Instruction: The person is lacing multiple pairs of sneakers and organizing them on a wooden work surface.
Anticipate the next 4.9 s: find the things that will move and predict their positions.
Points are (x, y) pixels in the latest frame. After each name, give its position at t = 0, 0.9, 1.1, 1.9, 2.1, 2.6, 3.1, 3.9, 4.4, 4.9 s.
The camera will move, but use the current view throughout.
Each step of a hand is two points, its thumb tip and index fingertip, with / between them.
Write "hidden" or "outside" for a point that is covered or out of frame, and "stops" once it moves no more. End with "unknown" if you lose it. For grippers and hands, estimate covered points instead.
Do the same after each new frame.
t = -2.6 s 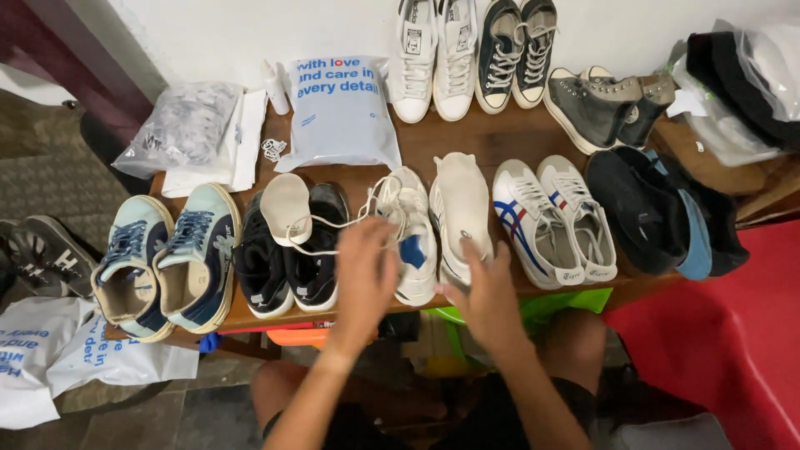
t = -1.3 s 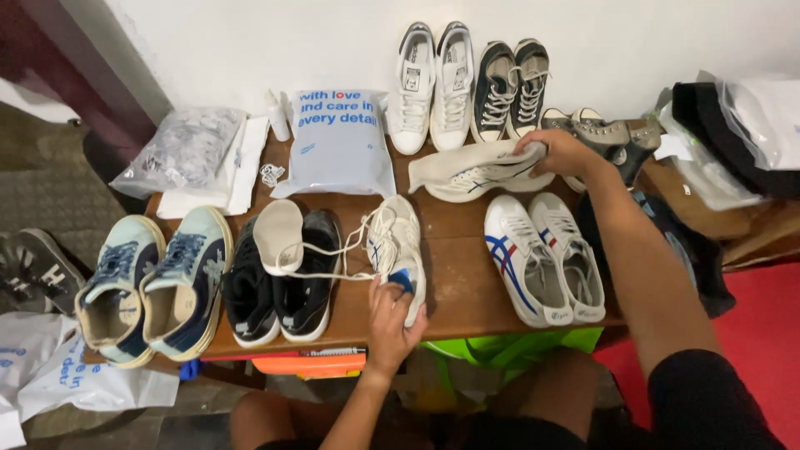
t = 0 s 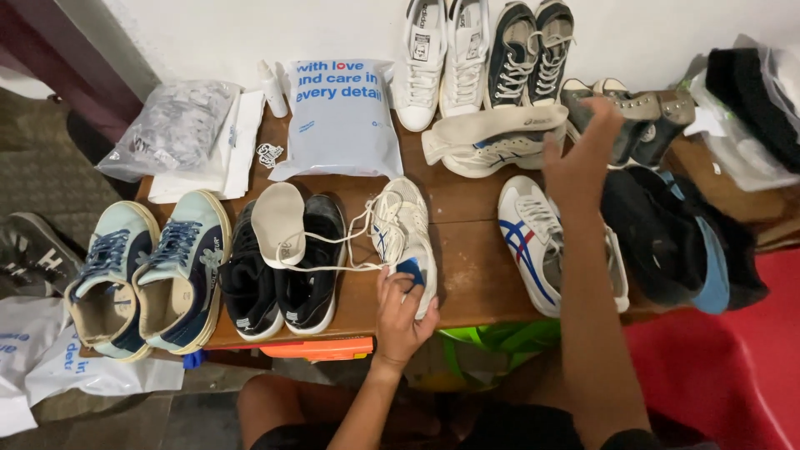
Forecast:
cream Asics sneaker with blue lining: (405, 244) (406, 255) (444, 246) (451, 246) stops
white shoelace: (344, 239) (343, 246) (365, 247) (372, 229) (382, 155) (460, 140) (495, 195) (426, 253) (419, 268) (415, 255)
left hand: (433, 300)/(422, 290) (382, 271)/(383, 262) (374, 274)/(379, 270) (340, 252)/(346, 242) (311, 180)/(316, 180) (318, 163)/(327, 165) (434, 275)/(418, 265) (373, 301)/(368, 290) (380, 300)/(389, 293) (382, 257)/(394, 253)
right hand: (542, 141)/(573, 102) (421, 299)/(438, 282) (448, 294)/(464, 280) (441, 207)/(432, 210) (531, 122)/(524, 147) (553, 58)/(545, 56) (474, 31)/(460, 30) (441, 316)/(429, 298) (422, 303)/(421, 299) (401, 301)/(404, 291)

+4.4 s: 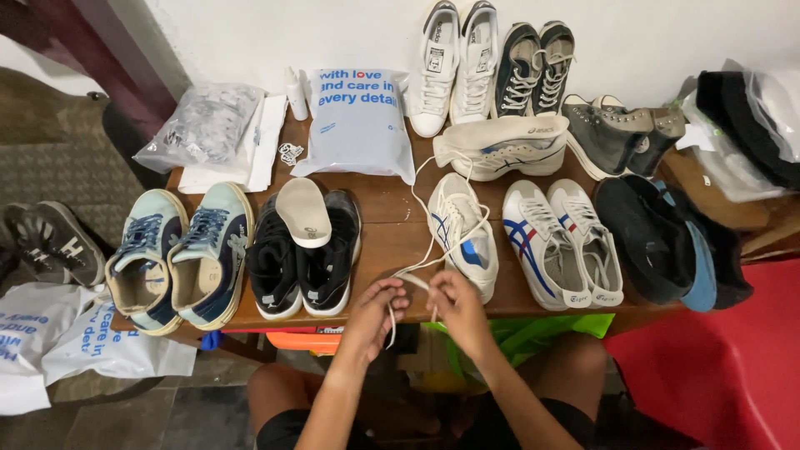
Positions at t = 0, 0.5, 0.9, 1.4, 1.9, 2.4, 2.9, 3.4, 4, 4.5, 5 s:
white shoelace: (431, 259) (428, 247) (427, 243) (424, 238) (420, 223) (420, 225) (417, 226) (429, 227) (432, 227) (432, 211) (433, 170)
left hand: (394, 288)/(402, 283) (397, 248)/(408, 245) (398, 240)/(405, 236) (396, 234)/(390, 224) (408, 265)/(412, 259) (412, 266)/(421, 264) (412, 272)/(417, 270) (410, 321)/(419, 327) (392, 390)/(399, 395) (369, 300)/(374, 300) (399, 153)/(407, 156)
right hand: (434, 291)/(433, 288) (415, 289)/(418, 279) (413, 285)/(409, 279) (404, 277)/(404, 270) (409, 247)/(411, 244) (414, 244)/(414, 244) (415, 243)/(409, 247) (441, 113)/(430, 129) (470, 50)/(463, 56) (461, 58)/(456, 80) (420, 145)/(405, 151)

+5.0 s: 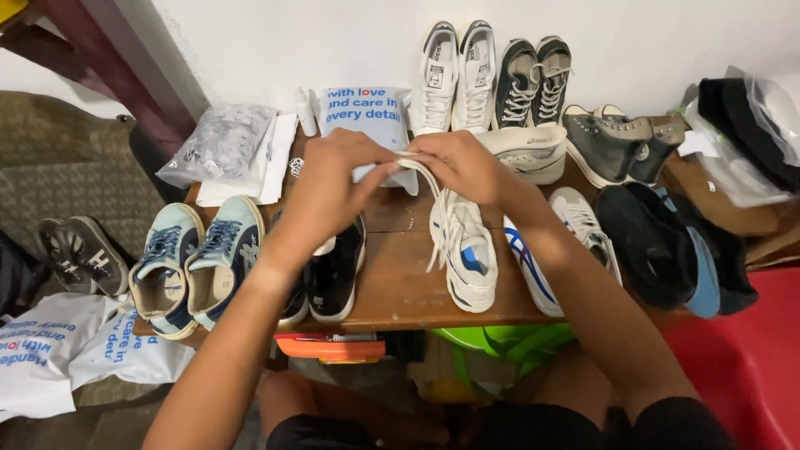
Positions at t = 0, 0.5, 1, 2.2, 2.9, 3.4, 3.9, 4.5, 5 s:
cream Asics sneaker with blue lining: (465, 251) (465, 251) (465, 251) (465, 251) (465, 251) (456, 229) (461, 246) (444, 248) (435, 246)
white shoelace: (429, 180) (410, 183) (427, 183) (397, 235) (379, 247) stops
left hand: (395, 165)/(402, 167) (346, 242)/(350, 240) (402, 278)/(395, 259) (395, 270)/(411, 276) (382, 341)/(384, 326) (404, 347)/(415, 347) (436, 309)/(423, 280) (471, 299)/(425, 252) (467, 298)/(422, 255)
right hand: (418, 157)/(404, 163) (494, 122)/(482, 113) (433, 94)/(423, 98) (399, 176)/(392, 177) (422, 179)/(421, 177) (475, 276)/(475, 263) (487, 200)/(482, 208) (455, 236)/(453, 230) (442, 257)/(440, 248)

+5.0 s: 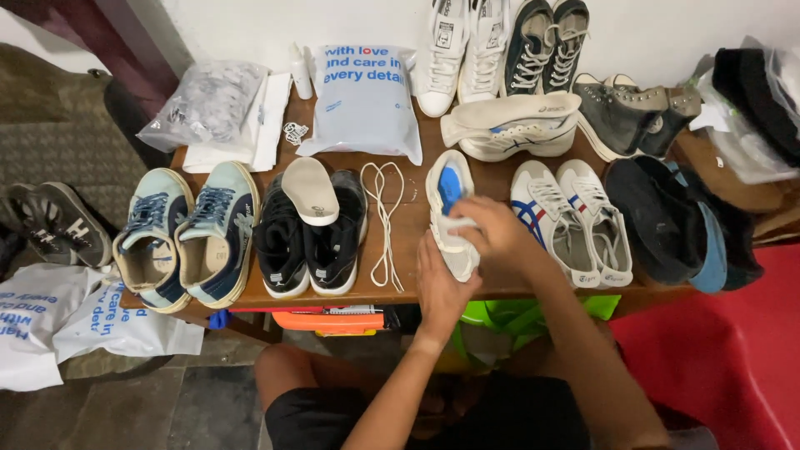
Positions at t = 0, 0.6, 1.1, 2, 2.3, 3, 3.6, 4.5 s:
cream Asics sneaker with blue lining: (451, 219) (454, 224) (456, 217) (458, 229) (460, 231) (456, 232) (459, 239) (463, 237)
cream Asics insole: (310, 191) (310, 191) (309, 189) (517, 143) (474, 130) (461, 138) (457, 167) (454, 182)
left hand: (474, 273)/(428, 228) (457, 294)/(426, 223) (446, 281)/(444, 247) (439, 248)/(424, 214) (452, 208)/(429, 184) (428, 207)/(423, 183) (426, 212)/(427, 214) (430, 214)/(428, 212)
right hand: (452, 231)/(449, 221) (460, 286)/(456, 273) (332, 189)/(358, 184) (561, 107)/(570, 92) (485, 86)/(486, 66) (458, 173)/(454, 153) (460, 187)/(473, 167) (464, 195)/(477, 194)

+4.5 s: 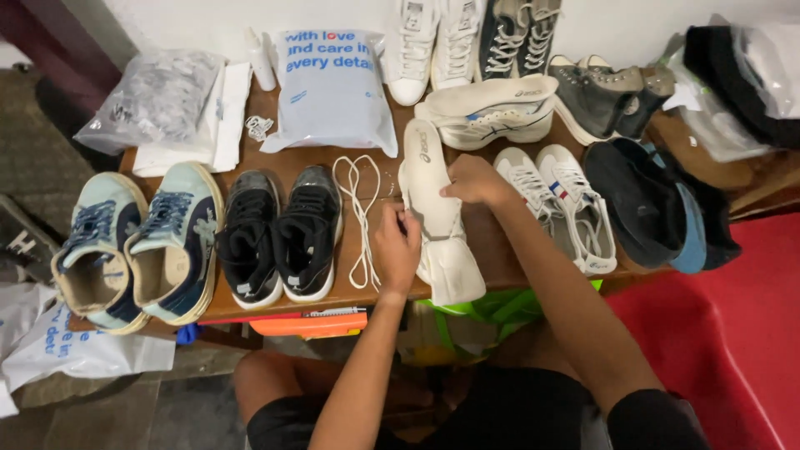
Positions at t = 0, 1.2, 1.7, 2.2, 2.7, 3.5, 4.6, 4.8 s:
cream Asics insole: (430, 179) (433, 191) (437, 193) (435, 193) (437, 195) (435, 191) (441, 198) (442, 200)
left hand: (407, 214)/(405, 212) (414, 211)/(416, 186) (413, 212)/(420, 185) (413, 212)/(420, 187) (413, 210)/(419, 184) (401, 181)/(401, 170) (409, 190)/(406, 167) (413, 189)/(408, 167)
right hand: (441, 192)/(455, 190) (436, 166)/(433, 129) (436, 159)/(424, 149) (432, 150)/(424, 150) (428, 149)/(432, 158) (453, 175)/(441, 157) (438, 153)/(429, 161) (442, 157)/(430, 164)

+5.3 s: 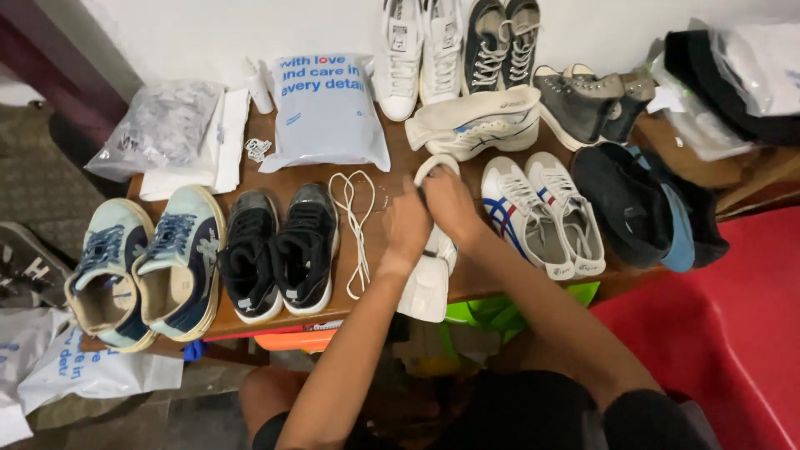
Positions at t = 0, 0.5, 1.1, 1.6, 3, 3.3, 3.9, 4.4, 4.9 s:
cream Asics sneaker with blue lining: (431, 245) (435, 240) (437, 242) (440, 239) (446, 236) (442, 233) (442, 230) (439, 223) (439, 223)
left hand: (419, 204)/(407, 179) (411, 206)/(403, 183) (416, 202)/(406, 179) (411, 211)/(401, 186) (421, 214)/(406, 188) (418, 213)/(405, 187) (416, 218)/(427, 192) (409, 216)/(413, 186) (411, 213)/(414, 190)
right hand: (430, 187)/(427, 186) (423, 205)/(414, 185) (420, 206)/(416, 190) (440, 219)/(424, 203) (453, 227)/(441, 224) (451, 244)/(441, 243) (461, 262)/(444, 246) (438, 219)/(437, 205) (427, 196)/(422, 185)

